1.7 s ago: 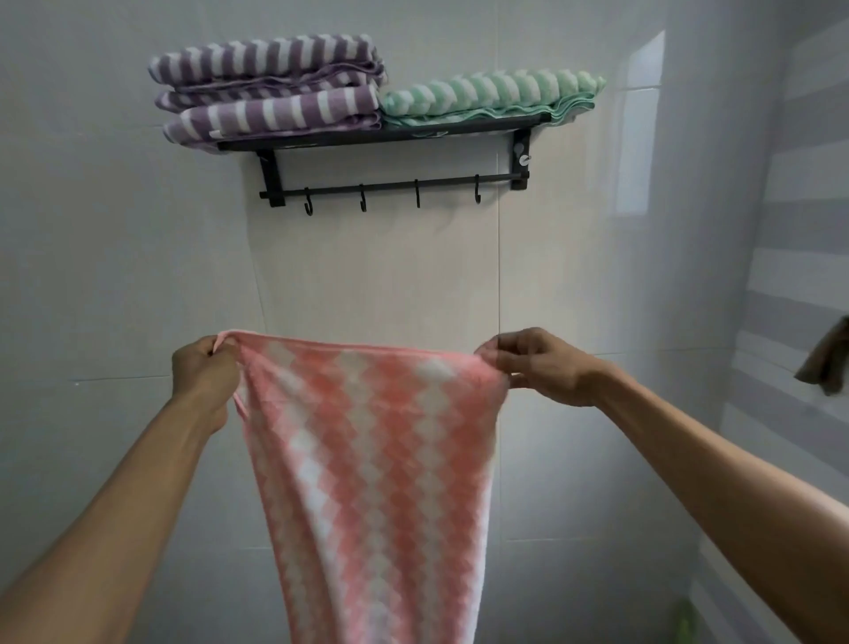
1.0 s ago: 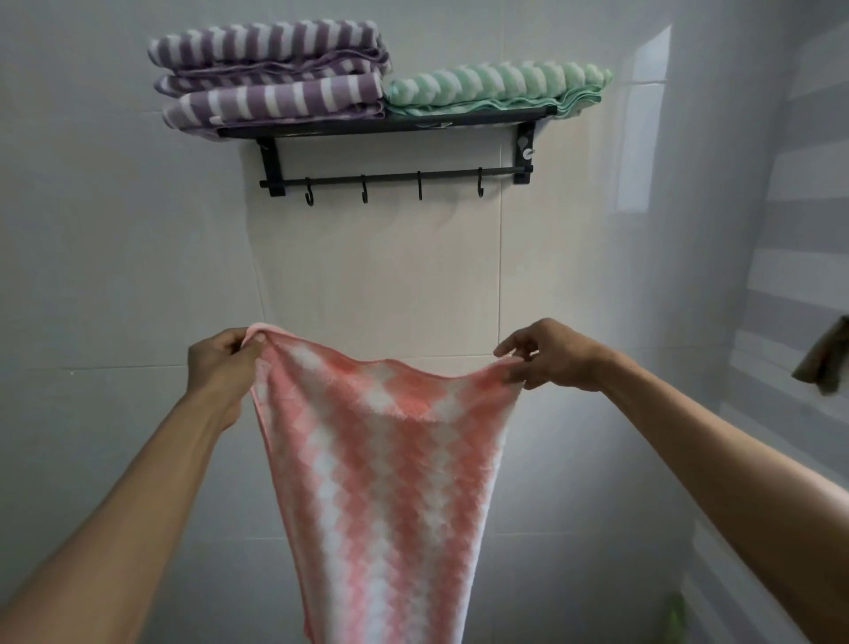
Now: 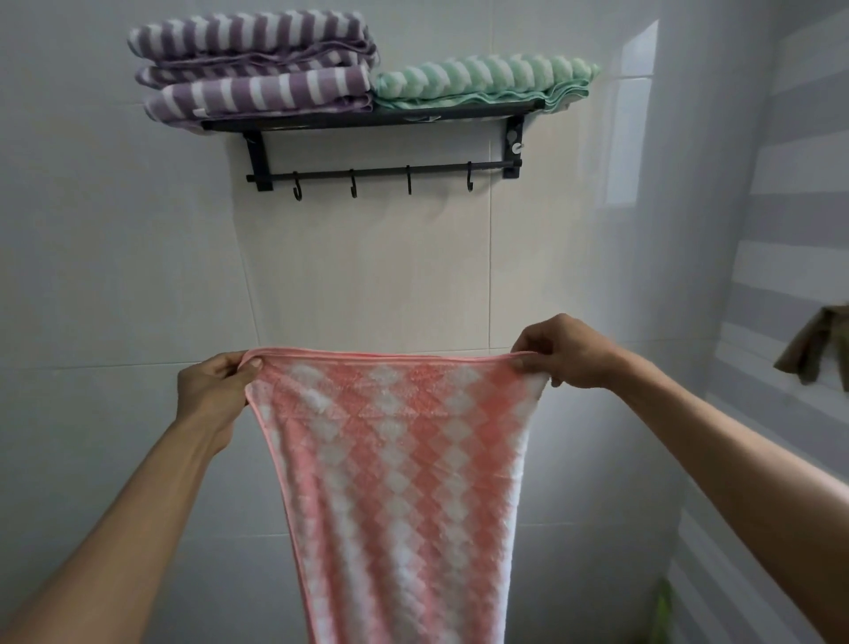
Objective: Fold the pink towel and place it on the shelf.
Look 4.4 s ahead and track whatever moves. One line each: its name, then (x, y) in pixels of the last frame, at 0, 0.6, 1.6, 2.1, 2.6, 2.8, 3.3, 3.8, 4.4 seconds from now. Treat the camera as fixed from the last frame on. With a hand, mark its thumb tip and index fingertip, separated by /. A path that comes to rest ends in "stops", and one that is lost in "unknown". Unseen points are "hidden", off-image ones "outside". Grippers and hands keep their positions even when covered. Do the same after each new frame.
pink and white checkered towel: (401, 489) (410, 478) (432, 541) (428, 514) (432, 527) (423, 467) (408, 531) (416, 539) (425, 527)
left hand: (259, 364)/(257, 358) (277, 342)/(271, 358) (315, 426)/(320, 433) (336, 442)/(333, 450) (307, 435)/(309, 441) (298, 341)/(318, 347) (312, 433)/(318, 435) (298, 434)/(310, 431) (302, 396)/(295, 403)
right hand: (513, 358)/(516, 363) (517, 332)/(520, 343) (530, 405)/(522, 419) (515, 439)/(502, 442) (526, 364)/(514, 373) (547, 308)/(529, 314) (505, 442)/(495, 449) (516, 400)/(503, 417) (518, 371)/(518, 383)

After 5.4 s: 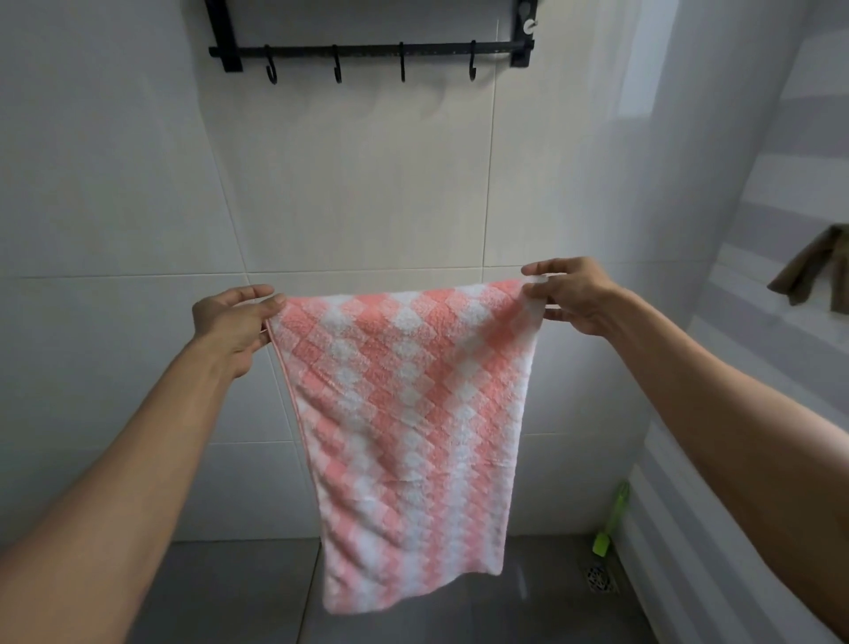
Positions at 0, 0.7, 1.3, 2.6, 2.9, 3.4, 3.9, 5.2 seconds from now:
pink and white checkered towel: (411, 438) (419, 421) (397, 419) (406, 390) (406, 425) (402, 369) (408, 413) (383, 317)
left hand: (286, 301)/(274, 293) (294, 332)/(274, 323) (275, 320)/(283, 329) (311, 322)/(302, 298) (313, 369)/(307, 338) (317, 330)/(307, 336) (316, 362)/(317, 367) (239, 281)/(246, 291)
right hand: (523, 293)/(520, 277) (520, 293)/(517, 290) (498, 309)/(492, 327) (521, 328)/(514, 299) (523, 355)/(518, 335) (509, 344)/(504, 347) (500, 361)/(489, 377) (522, 280)/(508, 284)

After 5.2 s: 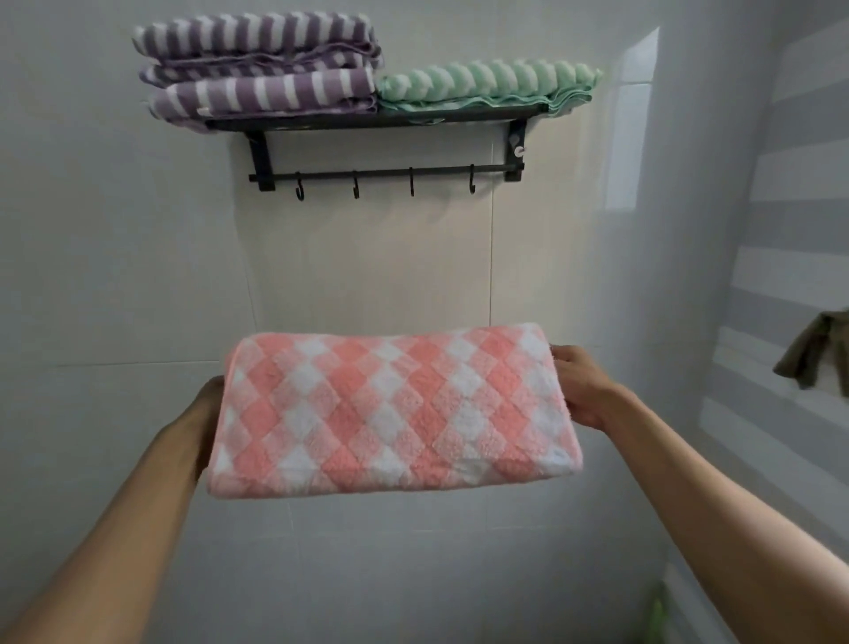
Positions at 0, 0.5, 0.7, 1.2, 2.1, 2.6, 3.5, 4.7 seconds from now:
pink and white checkered towel: (394, 412) (412, 536) (393, 495) (393, 498) (511, 396) (513, 267) (488, 28) (461, 37)
left hand: (259, 379)/(265, 388) (310, 500)/(306, 521) (288, 442)/(292, 471) (269, 438)/(271, 486) (430, 340)/(431, 382) (431, 164)/(443, 206) outside (404, 20)/(389, 26)
right hand: (527, 374)/(513, 379) (510, 458)/(504, 501) (498, 467)/(497, 468) (489, 437)/(498, 478) (744, 364)/(763, 404) (782, 168)/(778, 223) outside (583, 31)/(577, 44)

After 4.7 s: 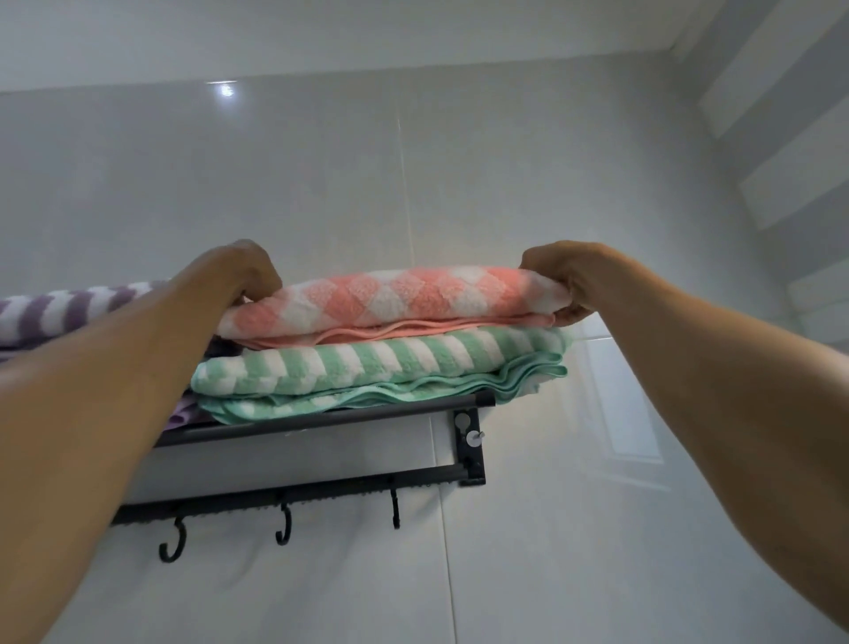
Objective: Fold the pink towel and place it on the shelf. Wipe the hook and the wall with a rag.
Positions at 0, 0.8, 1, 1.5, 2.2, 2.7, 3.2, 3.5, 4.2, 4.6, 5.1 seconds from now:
left hand: (268, 293)/(249, 301) (269, 246)/(255, 316) (244, 347)/(228, 416) outside unknown
right hand: (529, 289)/(524, 303) (534, 284)/(538, 294) (556, 383)/(550, 376) unknown

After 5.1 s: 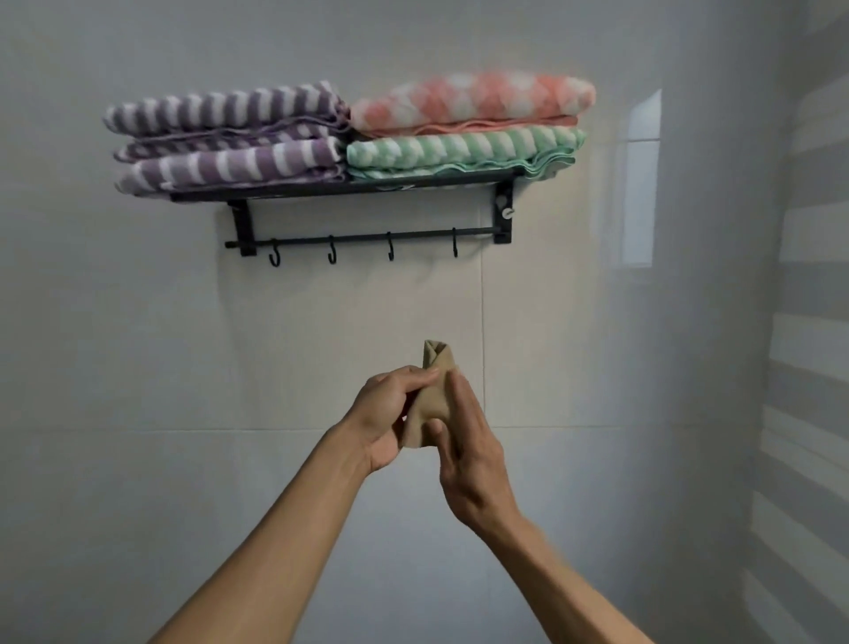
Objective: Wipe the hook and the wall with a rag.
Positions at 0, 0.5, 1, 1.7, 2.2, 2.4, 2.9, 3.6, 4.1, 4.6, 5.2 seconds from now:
brown rag: (431, 396) (353, 324) (385, 307) (412, 282) (448, 216) (447, 218) (394, 220) (280, 229) (230, 239) (260, 234) (307, 232)
left hand: (441, 371)/(441, 382) (383, 299)/(375, 317) (377, 285)/(384, 297) (395, 306)/(378, 276) stops
right hand: (433, 418)/(449, 367) (381, 319)/(372, 305) (418, 310)/(406, 307) (448, 282)/(443, 272) (453, 222)/(458, 214) (452, 214)/(460, 213) (398, 211)/(404, 215) (283, 222)/(298, 228) (232, 232)/(249, 240) (263, 229)/(281, 236) (311, 227)/(327, 237)

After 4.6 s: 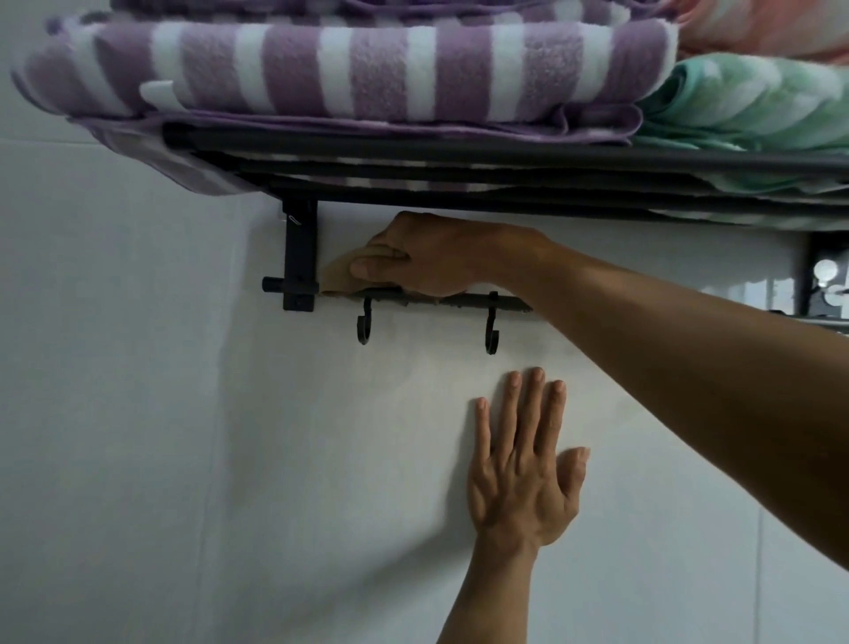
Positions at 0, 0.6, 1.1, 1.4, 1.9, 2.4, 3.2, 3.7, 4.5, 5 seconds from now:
brown rag: (352, 270) (456, 279) (566, 289) (642, 295) (781, 301) (845, 293) outside (811, 348) (811, 379) (825, 379)
left hand: (578, 448)/(548, 383) (576, 447)/(546, 384) (573, 447)/(544, 385) (573, 448)/(546, 385) (576, 448)/(543, 385) (574, 446)/(542, 384) (524, 449)/(497, 384) stops
right hand: (357, 261)/(387, 281) (461, 271)/(484, 296) (569, 281)/(615, 304) (647, 280)/(699, 309) (778, 291)/(846, 328) outside outside (827, 335)/(817, 347) (816, 352)/(818, 359) outside

